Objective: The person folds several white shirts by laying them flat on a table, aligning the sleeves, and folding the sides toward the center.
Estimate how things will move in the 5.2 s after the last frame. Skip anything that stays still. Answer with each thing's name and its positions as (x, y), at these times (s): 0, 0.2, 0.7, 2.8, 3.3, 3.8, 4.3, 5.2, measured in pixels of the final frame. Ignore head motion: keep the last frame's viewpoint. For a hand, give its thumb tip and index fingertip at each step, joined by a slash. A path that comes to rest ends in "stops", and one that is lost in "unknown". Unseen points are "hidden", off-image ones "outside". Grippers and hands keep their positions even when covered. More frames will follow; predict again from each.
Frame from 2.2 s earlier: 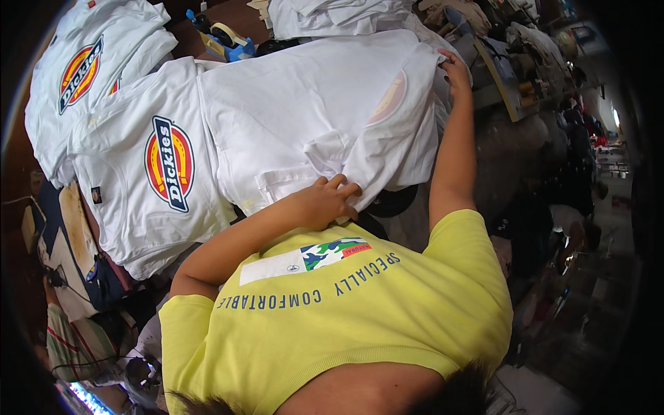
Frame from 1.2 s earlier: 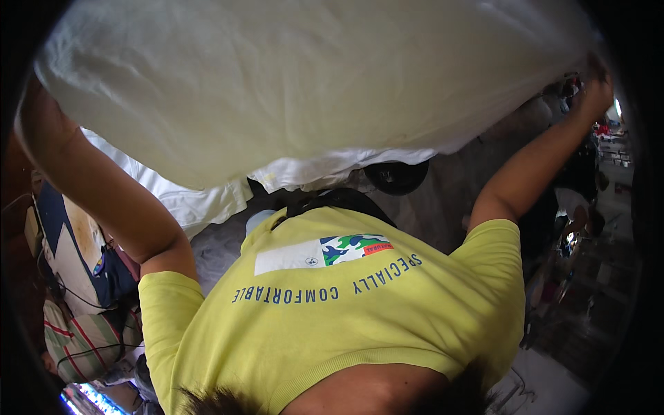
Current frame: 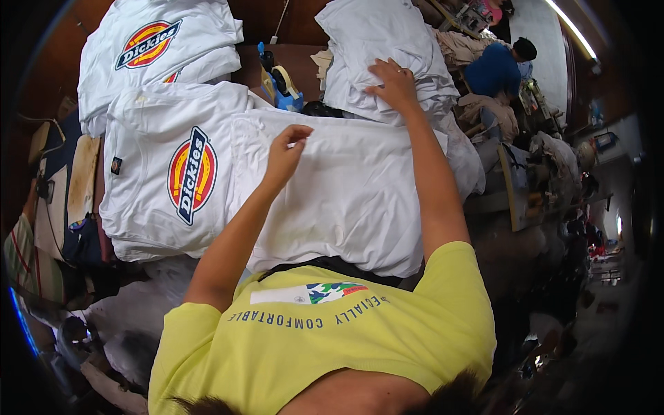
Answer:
white shirt: (379, 47) (389, 47) (286, 157) (270, 213) (324, 195) stops
white shirt: hidden hidden (384, 55) (384, 55) (384, 55) (387, 53) (325, 181) (268, 224)
left hand: (301, 142)/(307, 132) (332, 137)/(336, 130) (280, 114)/(299, 117) (127, 74)/(121, 49) (248, 134)/(241, 113) (268, 160)/(265, 144) (287, 121)/(319, 127) (240, 152)/(242, 139)
right hand: (373, 76)/(377, 69) (409, 55)/(406, 58) (355, 271)/(349, 260) (566, 144)/(568, 137) (409, 94)/(413, 82) (379, 63)/(384, 61) (380, 253)/(364, 235) (243, 178)/(234, 156)

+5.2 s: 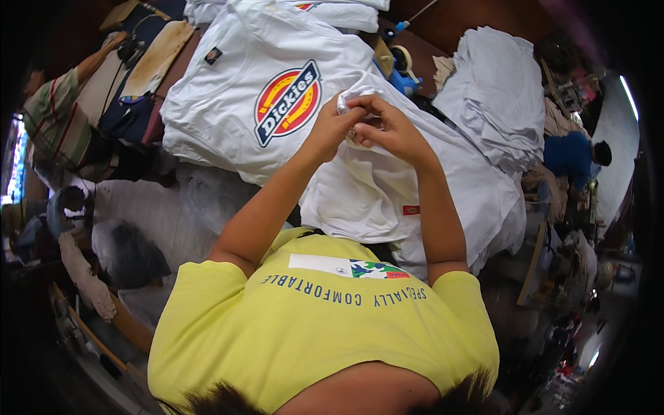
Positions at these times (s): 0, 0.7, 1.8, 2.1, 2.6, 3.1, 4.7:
white shirt: (358, 182) (211, 112) (289, 75) stops
white shirt: (496, 88) (496, 88) (496, 88) (496, 88) (502, 91) (526, 112) (465, 177)
left hand: (365, 104)/(365, 94) (46, 106)/(54, 104) (286, 52)/(285, 25) (280, 34)/(271, 20) (280, 34)/(274, 18) (407, 74)/(422, 89) outside
right hand: (360, 128)/(356, 104) outside (353, 78)/(353, 65) (456, 117)/(463, 105) (511, 108)/(511, 110) (535, 170)/(526, 156) (586, 313)/(584, 339)

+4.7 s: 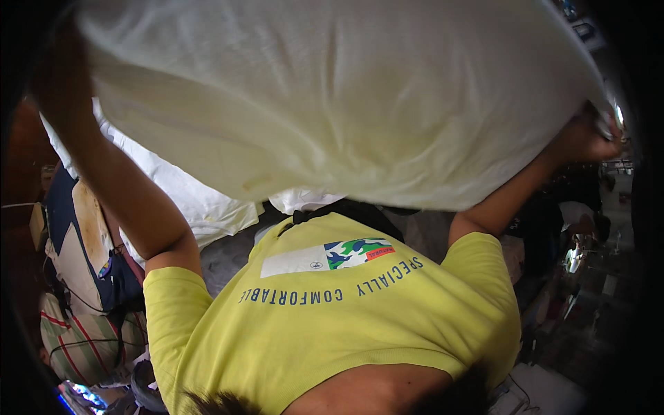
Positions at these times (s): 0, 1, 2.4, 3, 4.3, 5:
white shirt: (332, 99) (348, 137) (347, 107) (345, 121) stops
white shirt: hidden (360, 11) (360, 11) (360, 11) (350, 123) (471, 170)
left hand: (105, 12)/(106, 1) (229, 130)/(225, 116) (95, 107)/(84, 86) (246, 88)/(242, 74) (291, 116)/(310, 77) (341, 120)/(331, 109)
right hand: (589, 95)/(607, 120) (442, 100)/(439, 92) (588, 118)/(597, 113) (369, 6)/outside (400, 52)/(397, 46) unknown

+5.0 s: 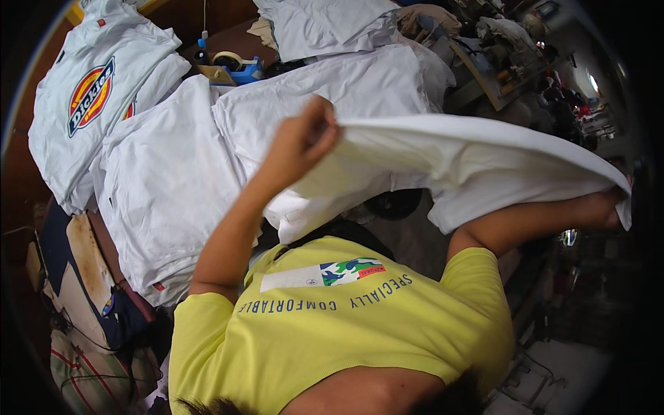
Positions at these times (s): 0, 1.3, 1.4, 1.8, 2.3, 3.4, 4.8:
white shirt: (456, 161) (333, 128) (333, 128) (333, 128) (333, 128) (333, 128) hidden
white shirt: (327, 21) outside outside (318, 135) (325, 162) (298, 92) (315, 150)
white shirt: hidden hidden hidden outside outside hidden (348, 77)
left hand: (334, 133)/(324, 124) (269, 95)/(262, 83) (271, 77)/(267, 69) (274, 78)/(275, 75) (340, 156)/(336, 139) unknown
right hand: (626, 182)/(627, 175) (352, 8)/(352, 6) (356, 2)/outside (386, 104)/(366, 89) (353, 123)/(343, 83) (586, 74)/(594, 83) (380, 137)/(363, 126)

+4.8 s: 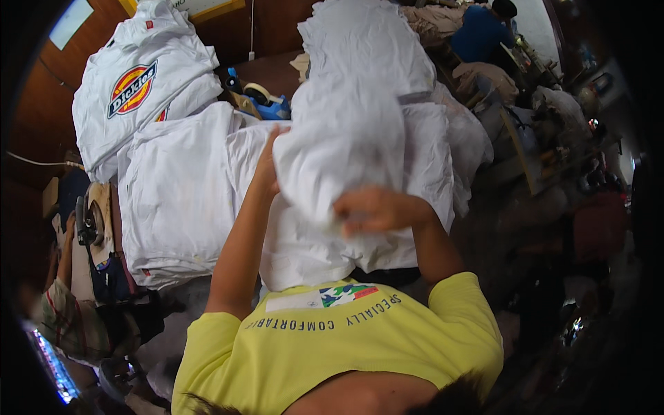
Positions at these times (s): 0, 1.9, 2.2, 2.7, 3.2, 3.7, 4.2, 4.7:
white shirt: (337, 150) (166, 234) (128, 249) (168, 205) (175, 198) stops
white shirt: (368, 41) (368, 41) (368, 41) (368, 41) (368, 41) (368, 81) (327, 205) (387, 249)
left hand: (282, 133)/(296, 130) (104, 302)/(98, 295) (68, 339)/(60, 330) (189, 288)/(185, 271) (239, 241)/(239, 221) (265, 141)/(291, 138) (236, 156)/(256, 143) (332, 292)/(369, 268)
right hand: (353, 222)/(341, 205) (110, 50)/(106, 47) (97, 63)/(89, 65) (209, 93)/(214, 81) (353, 100)/(353, 77) (390, 131)/(383, 119) (398, 259)/(396, 251) (388, 224)/(408, 187)

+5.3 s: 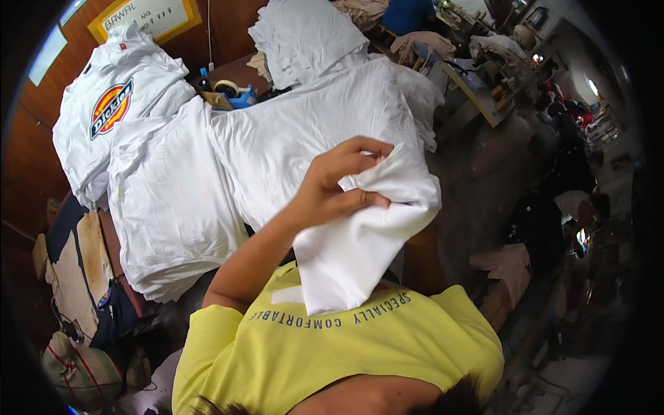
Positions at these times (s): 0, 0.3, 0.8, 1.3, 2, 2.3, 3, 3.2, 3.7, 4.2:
white shirt: (363, 228) (365, 261) (293, 181) (304, 132) (327, 144) stops
white shirt: (306, 39) (306, 39) (306, 39) (306, 39) (306, 39) (330, 5) (328, 129) (340, 126) (341, 121) (370, 162)
left hand: (381, 201)/(389, 173) (352, 209)/(370, 190) (102, 172)/(80, 180) (161, 132)/(163, 127) (260, 127)/(249, 117) (260, 130)/(250, 119) (245, 129)/(256, 129) (256, 132)/(249, 123) (277, 125)/(266, 106) (361, 138)/(358, 100)
right hand: (383, 199)/(380, 159) (385, 236)/(383, 196) (524, 156)/(529, 151) (433, 45)/(435, 51) (323, 74)/(314, 55) (325, 42)/(327, 45) (358, 153)/(339, 154) (341, 89)/(338, 88) (306, 93)/(298, 91) (418, 56)/(386, 62)

